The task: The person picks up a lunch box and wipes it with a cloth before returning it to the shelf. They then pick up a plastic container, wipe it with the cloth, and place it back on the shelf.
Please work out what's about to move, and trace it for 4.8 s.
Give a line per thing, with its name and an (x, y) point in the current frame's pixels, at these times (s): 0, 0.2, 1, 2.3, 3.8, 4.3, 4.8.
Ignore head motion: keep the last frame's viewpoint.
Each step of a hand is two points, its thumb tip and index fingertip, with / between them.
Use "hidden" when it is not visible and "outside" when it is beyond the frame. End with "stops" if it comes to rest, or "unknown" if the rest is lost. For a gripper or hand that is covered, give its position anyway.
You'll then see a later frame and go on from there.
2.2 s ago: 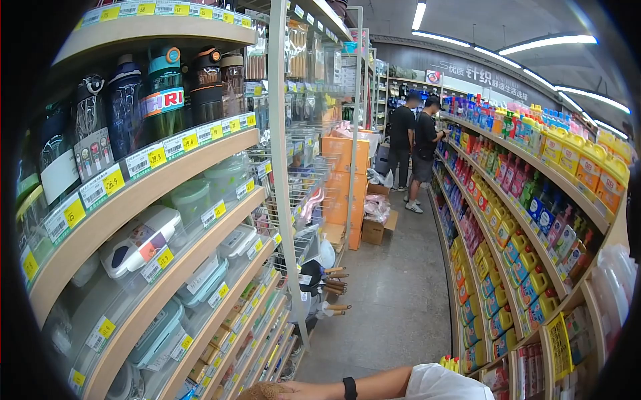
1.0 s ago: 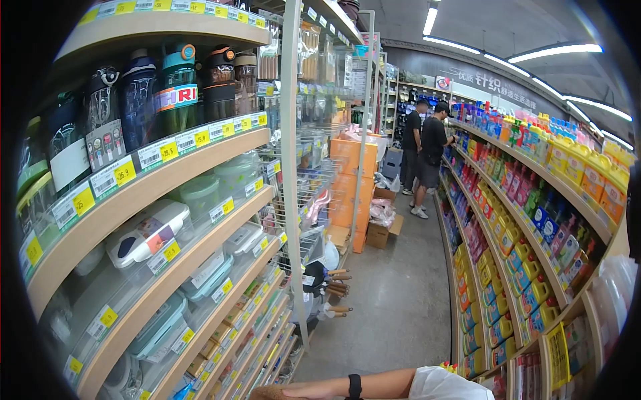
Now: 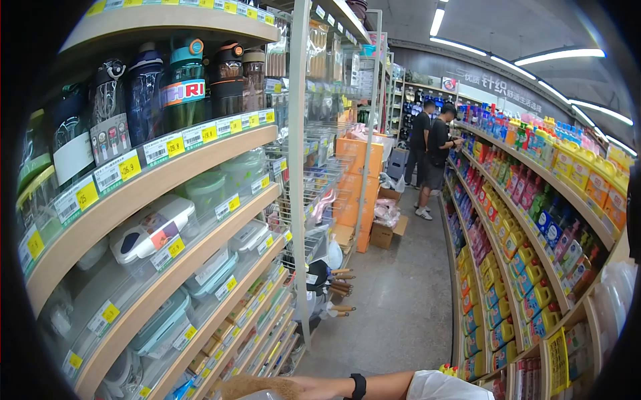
clear lunch box with white lid and orange vent: (262, 396) (229, 398) outside outside outside outside outside
brown cloth: (255, 386) (265, 392) (267, 399) outside (242, 381) stops
left hand: (227, 388)/(220, 375) (227, 382)/(222, 369) outside outside outside outside outside
right hand: (288, 395)/outside (286, 394)/(265, 389) outside outside outside/(238, 386) outside/(239, 381) outside/(236, 382)

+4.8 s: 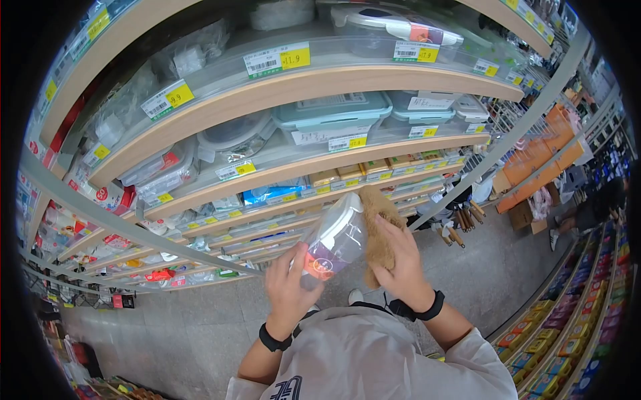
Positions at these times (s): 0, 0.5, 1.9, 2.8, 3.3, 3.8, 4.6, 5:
clear lunch box with white lid and orange vent: (334, 240) (328, 238) (324, 224) (325, 236) (335, 243) (332, 261) (312, 263) (304, 276)
brown cloth: (381, 230) (364, 257) (360, 247) (385, 243) (388, 234) (391, 235) (371, 257) (377, 241)
left hand: (316, 279)/(305, 244) (330, 279)/(298, 237) (326, 274)/(288, 229) (314, 275)/(291, 234) (302, 266)/(308, 250) (288, 291)/(305, 272) (305, 301)/(290, 253) (306, 296)/(289, 269)
right hand: (376, 263)/(377, 224) (353, 293)/(342, 265) (349, 291)/(329, 262) (375, 245)/(373, 223) (382, 247)/(382, 214) (374, 263)/(382, 209) (363, 297)/(361, 238) (380, 262)/(381, 236)

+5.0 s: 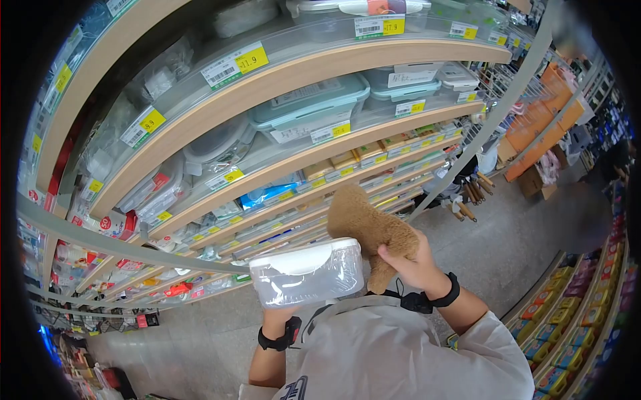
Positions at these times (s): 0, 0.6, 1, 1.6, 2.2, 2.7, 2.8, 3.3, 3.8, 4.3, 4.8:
clear lunch box with white lid and orange vent: (306, 273) (314, 281) (313, 270) (284, 281) (324, 253) (319, 254) (319, 254) (319, 252) (306, 239) (319, 244) (321, 251)
brown cloth: (370, 230) (370, 258) (385, 252) (367, 263) (375, 245) (352, 250) (350, 249) (364, 243) (362, 237) (367, 229) (340, 207)
left hand: (312, 293)/(291, 268) (267, 285)/(259, 264) (292, 267)/(267, 263) (273, 272)/(270, 255) (305, 265)/(279, 249) (313, 269)/(290, 245) (314, 269)/(291, 244) (320, 273)/(290, 250) (315, 272)/(276, 248) (327, 284)/(296, 246) (333, 284)/(302, 243)
right hand: (375, 252)/(375, 224) (370, 272)/(364, 246) (386, 271)/(377, 243) (366, 272)/(357, 251) (376, 261)/(376, 240) (354, 280)/(354, 251) (354, 283)/(349, 254) (371, 270)/(365, 239) (365, 264)/(361, 233) (362, 256)/(364, 217) (349, 261)/(322, 229)

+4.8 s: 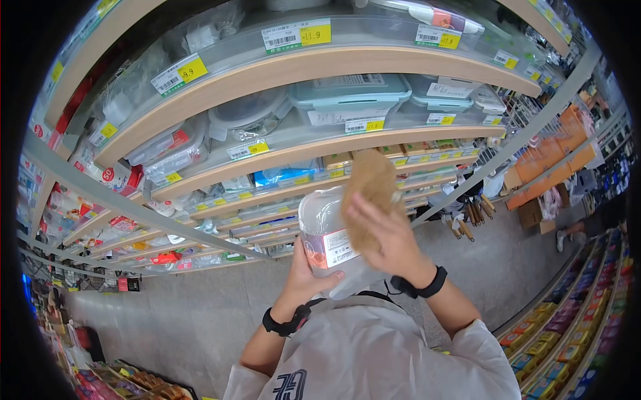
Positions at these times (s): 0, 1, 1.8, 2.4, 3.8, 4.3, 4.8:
clear lunch box with white lid and orange vent: (335, 240) (309, 235) (287, 248) (292, 240) (375, 224) (455, 222) (450, 207)
brown cloth: (370, 198) (383, 234) (392, 159) (399, 157) stops
left hand: (342, 275)/(317, 229) (309, 264)/(281, 235) (286, 279)/(260, 250) (305, 280)/(261, 254) (244, 272)/(238, 269) (141, 311)/(137, 310) unknown
right hand: (365, 254)/(346, 218) (392, 243)/(391, 223) (415, 136)/(403, 134) (410, 179)/(413, 166) (436, 236)/(418, 204) (524, 231)/(505, 186) unknown

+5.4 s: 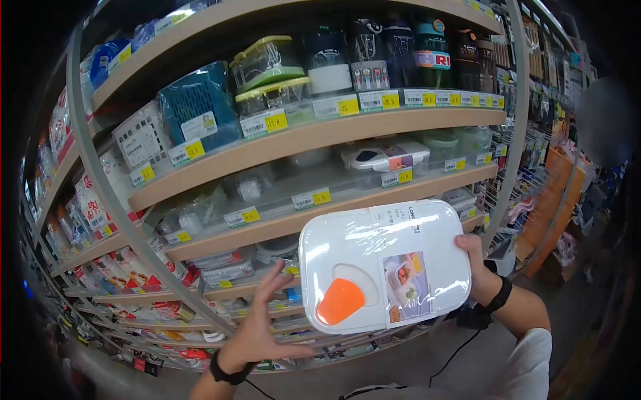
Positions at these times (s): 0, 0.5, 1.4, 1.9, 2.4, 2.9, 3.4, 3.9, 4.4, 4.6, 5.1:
clear lunch box with white lid and orange vent: (385, 266) (358, 280) (345, 278) (346, 285) (349, 291) (346, 303) (329, 286) (336, 260) (327, 267) (329, 266) (329, 260)
left hand: (308, 354)/(279, 279) (323, 340)/(292, 280) (315, 331)/(296, 290) (311, 336)/(287, 302) (311, 340)/(290, 319) (315, 355)/(288, 320) (271, 309)/(276, 269) (289, 299)/(279, 260) (277, 275)/(276, 263) (276, 275)/(276, 263) (286, 292)/(267, 257)
right hand: (456, 240)/(420, 231) (415, 252)/(394, 223) (409, 227)/(390, 219) (406, 241)/(388, 226) (406, 279)/(396, 229) (404, 266)/(387, 247) (405, 264)/(383, 239) (399, 231)/(375, 241) (392, 245)/(371, 269) (393, 247)/(375, 262) (398, 252)/(385, 242)

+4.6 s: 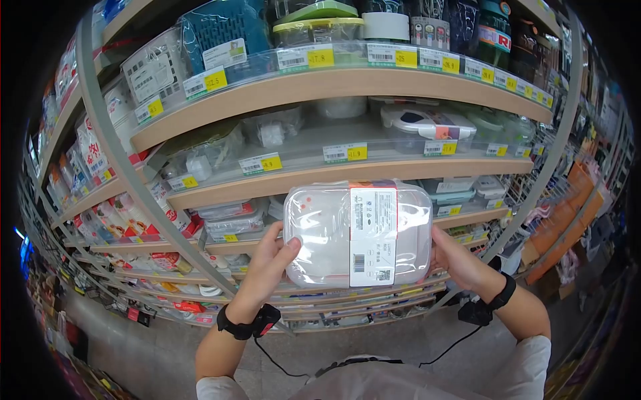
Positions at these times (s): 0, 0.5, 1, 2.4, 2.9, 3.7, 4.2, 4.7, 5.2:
clear lunch box with white lid and orange vent: (359, 234) (362, 227) (369, 247) (384, 192) (385, 197) (351, 174) (320, 137) (323, 126) (335, 124)
left hand: (296, 237)/(296, 223) (307, 261)/(288, 214) (311, 277)/(272, 216) (345, 269)/(299, 208) (346, 274)/(320, 228) (303, 218)/(260, 164) (276, 170)/(236, 133) (287, 145)/(261, 117) (301, 135)/(278, 113)
right hand: (433, 224)/(407, 237) (440, 232)/(423, 217) (458, 246)/(443, 209) (478, 232)/(481, 141) (446, 277)/(481, 160) (425, 198)/(438, 140) (380, 160)/(394, 111) (374, 135)/(376, 98) (381, 126)/(384, 96)

